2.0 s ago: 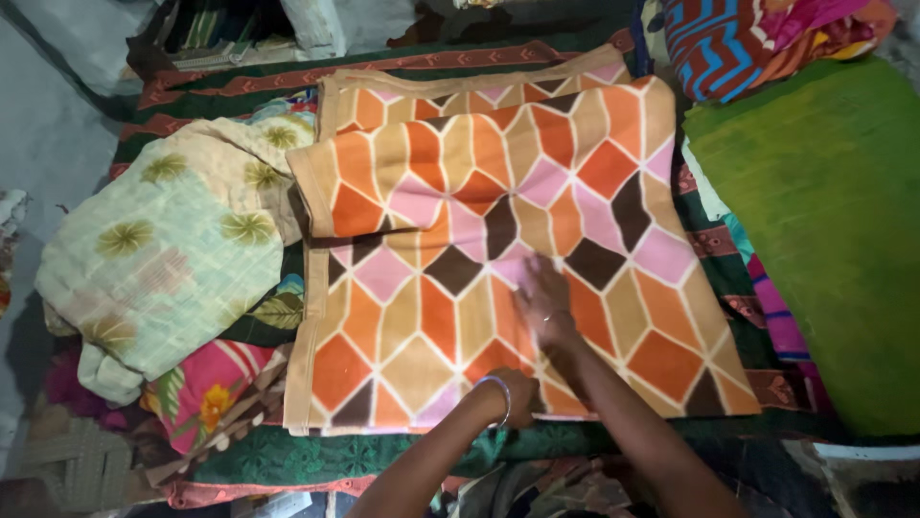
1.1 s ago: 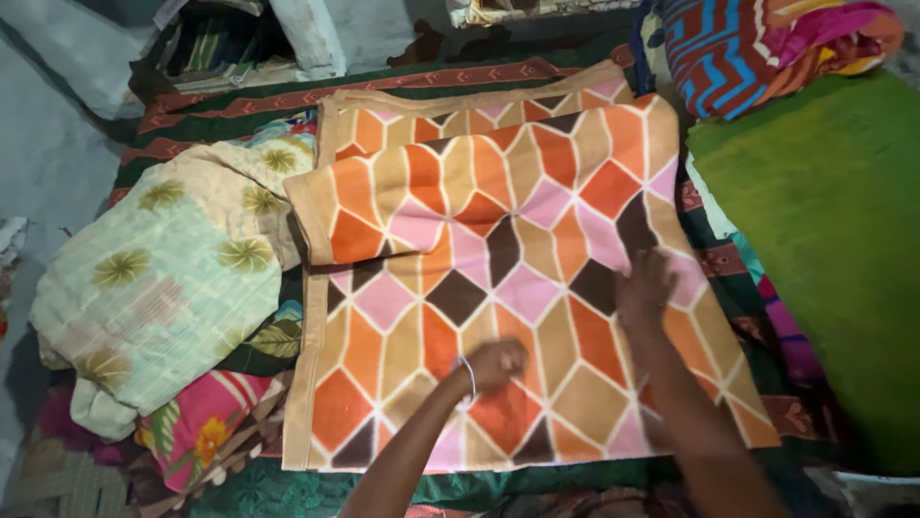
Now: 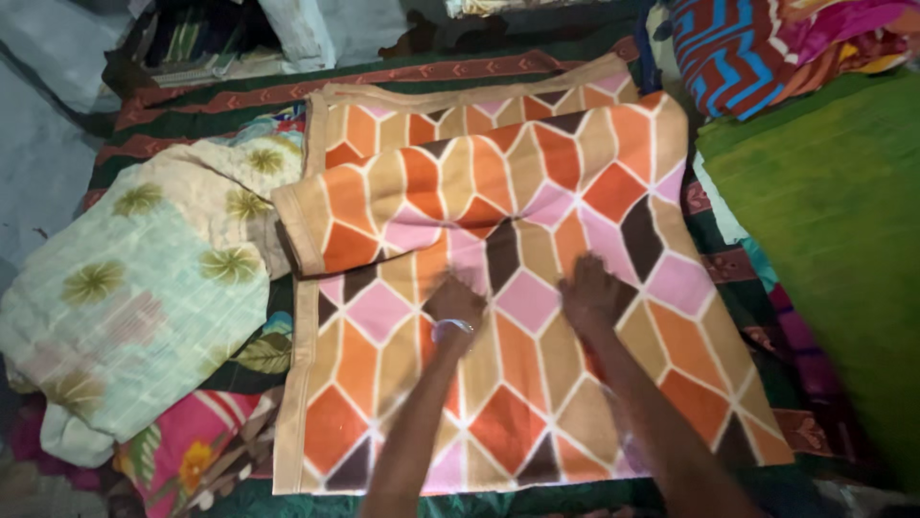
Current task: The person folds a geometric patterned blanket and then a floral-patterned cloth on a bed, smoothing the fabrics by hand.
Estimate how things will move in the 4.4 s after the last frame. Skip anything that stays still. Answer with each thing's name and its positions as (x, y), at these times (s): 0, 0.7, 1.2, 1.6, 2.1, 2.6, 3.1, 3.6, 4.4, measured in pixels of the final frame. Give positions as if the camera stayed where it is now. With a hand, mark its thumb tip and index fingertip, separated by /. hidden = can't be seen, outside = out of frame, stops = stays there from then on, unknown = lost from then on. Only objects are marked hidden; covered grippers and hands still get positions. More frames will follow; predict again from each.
orange and pink geometric blanket: (503, 285) (503, 285) (514, 291) (499, 297) (495, 303) (488, 301) (493, 295) (499, 300) (499, 300)
left hand: (488, 297)/(469, 270) (377, 336)/(352, 316) (340, 303)/(288, 301) (336, 306)/(328, 316) (276, 423)/(272, 401) (304, 377)/(279, 372) (281, 414)/(254, 402) (477, 351)/(464, 324) (331, 346)/(287, 330)
right hand: (562, 281)/(582, 256) (658, 302)/(692, 284) (659, 284)/(716, 286) (650, 285)/(665, 281) (779, 348)/(738, 337) (692, 310)/(703, 294) (759, 357)/(774, 346) (483, 355)/(498, 312) (667, 289)/(711, 279)

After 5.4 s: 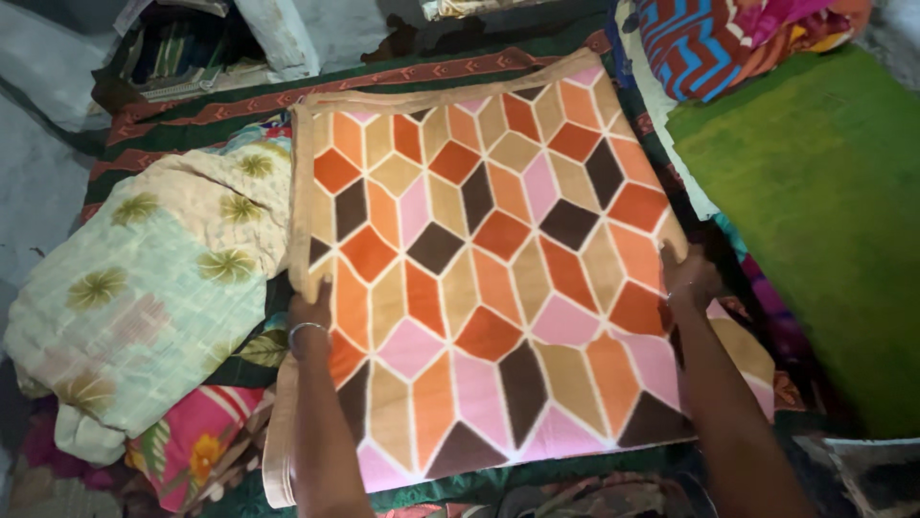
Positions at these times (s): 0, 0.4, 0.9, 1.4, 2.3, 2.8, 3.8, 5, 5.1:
orange and pink geometric blanket: (492, 281) (497, 303) (504, 316) (504, 316) (496, 313) (497, 309) (499, 319) (492, 259) (493, 251)
left hand: (329, 278)/(310, 295) (283, 338)/(275, 355) (425, 287)/(396, 263) (449, 300)/(426, 277) (322, 292)/(288, 309) (322, 291)/(305, 316) (357, 333)/(327, 326) (256, 150)/(204, 147) (254, 155)/(186, 142)
right hand: (663, 246)/(692, 251) (731, 284)/(755, 296) (593, 272)/(605, 247) (499, 302)/(500, 268) (649, 243)/(684, 245) (654, 240)/(687, 250) (666, 262)/(689, 260) (720, 22)/(733, 14) (702, 9)/(718, 3)

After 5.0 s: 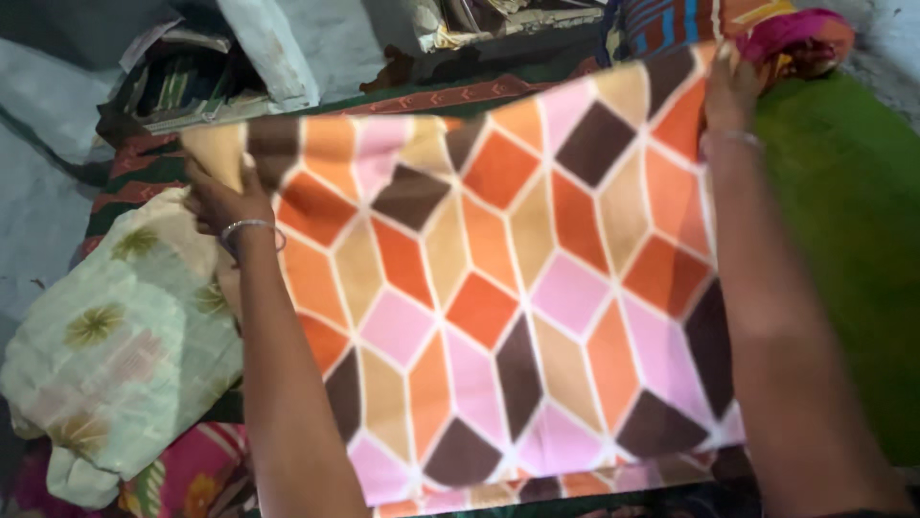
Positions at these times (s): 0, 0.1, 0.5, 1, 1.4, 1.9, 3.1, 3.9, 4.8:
orange and pink geometric blanket: (496, 288) (497, 281) (486, 312) (490, 314) (496, 313) (467, 183) (453, 231) (493, 264) (503, 278)
left hand: (258, 171)/(205, 168) (256, 176)/(187, 164) (331, 314)/(283, 301) (328, 375)/(274, 360) (312, 320)/(289, 316) (299, 202)/(230, 190) (335, 353)/(344, 325) (367, 434)/(382, 407) (359, 452)/(372, 418)
right hand: (725, 54)/(737, 46) (708, 41)/(722, 36) (640, 259)/(664, 228) (666, 299)/(673, 297) (665, 258)/(668, 241) (653, 89)/(712, 45) (623, 252)/(606, 248) (730, 351)/(731, 352) (738, 361)/(739, 344)

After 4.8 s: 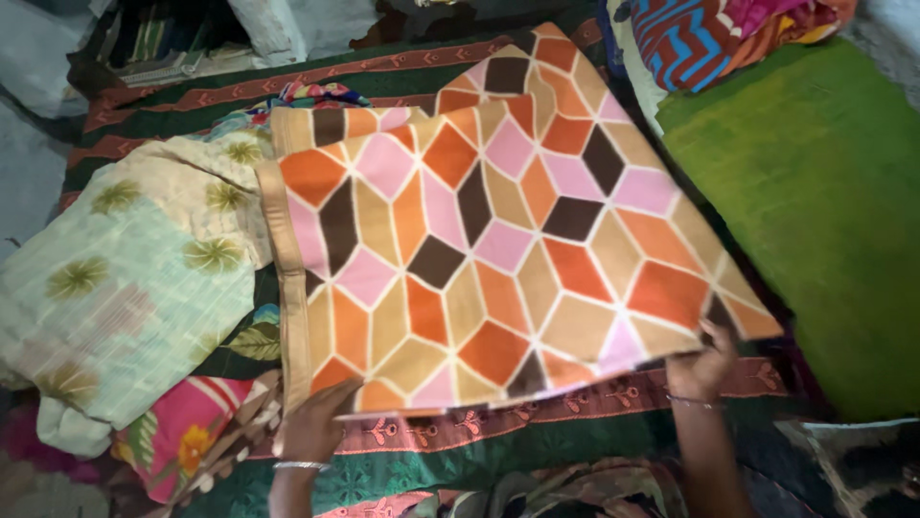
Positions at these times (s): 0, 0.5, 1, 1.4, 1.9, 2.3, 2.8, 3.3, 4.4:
orange and pink geometric blanket: (486, 245) (495, 255) (475, 220) stops
left hand: (343, 417)/(355, 384) (339, 412)/(348, 392) (318, 281)/(328, 262) (351, 270)/(345, 246) (500, 307)/(496, 278) (486, 301)/(471, 272) (418, 297)/(399, 274) (369, 308)/(346, 285) (365, 312)/(339, 291)
right hand: (712, 324)/(713, 308) (759, 327)/(746, 318) (691, 206)/(666, 214) (639, 214)/(628, 218) (504, 291)/(501, 265) (512, 277)/(534, 246) (568, 256)/(596, 227) (607, 238)/(640, 212) (500, 275)/(505, 264)

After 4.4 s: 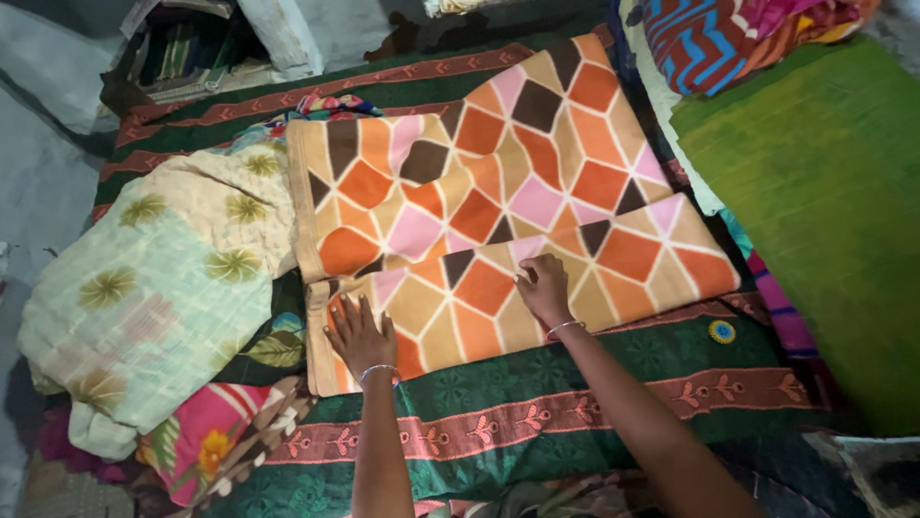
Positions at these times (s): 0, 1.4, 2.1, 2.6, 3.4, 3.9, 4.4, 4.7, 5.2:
orange and pink geometric blanket: (496, 223) (496, 223) (499, 229) (495, 227) (512, 278) (502, 241) (490, 227) stops
left hand: (384, 316)/(359, 296) (382, 325)/(363, 305) (412, 382)/(405, 371) (371, 363)/(338, 382) (328, 432)/(246, 429) (305, 340)/(302, 329) (395, 269)/(384, 265) (492, 294)/(483, 268) (453, 280)/(438, 253)
right hand: (518, 277)/(522, 266) (607, 294)/(619, 283) (643, 302)/(703, 302) (621, 294)/(662, 290) (710, 349)/(789, 333) (671, 261)/(668, 247) (566, 231)/(574, 233) (493, 279)/(487, 253) (533, 244)/(550, 211)

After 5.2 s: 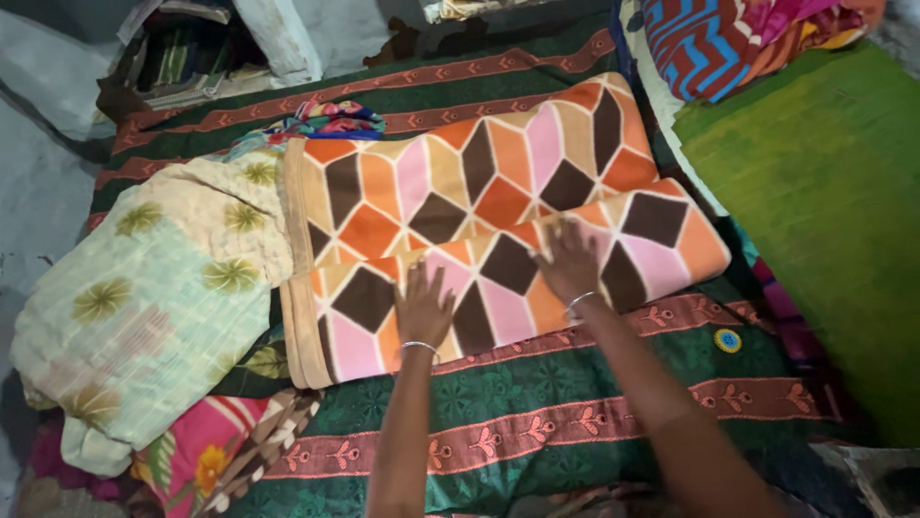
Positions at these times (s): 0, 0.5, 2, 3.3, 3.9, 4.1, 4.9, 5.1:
orange and pink geometric blanket: (489, 235) (489, 235) (486, 245) (511, 306) stops
left hand: (453, 292)/(439, 265) (375, 293)/(351, 270) (303, 411)/(316, 370) (498, 325)/(482, 290) (407, 328)/(386, 316) stops
right hand: (533, 256)/(551, 223) (635, 233)/(670, 210) (639, 270)/(649, 271) (517, 324)/(532, 286) (593, 290)/(619, 273) (595, 292)/(618, 275) (499, 312)/(507, 320) (468, 324)/(472, 311)

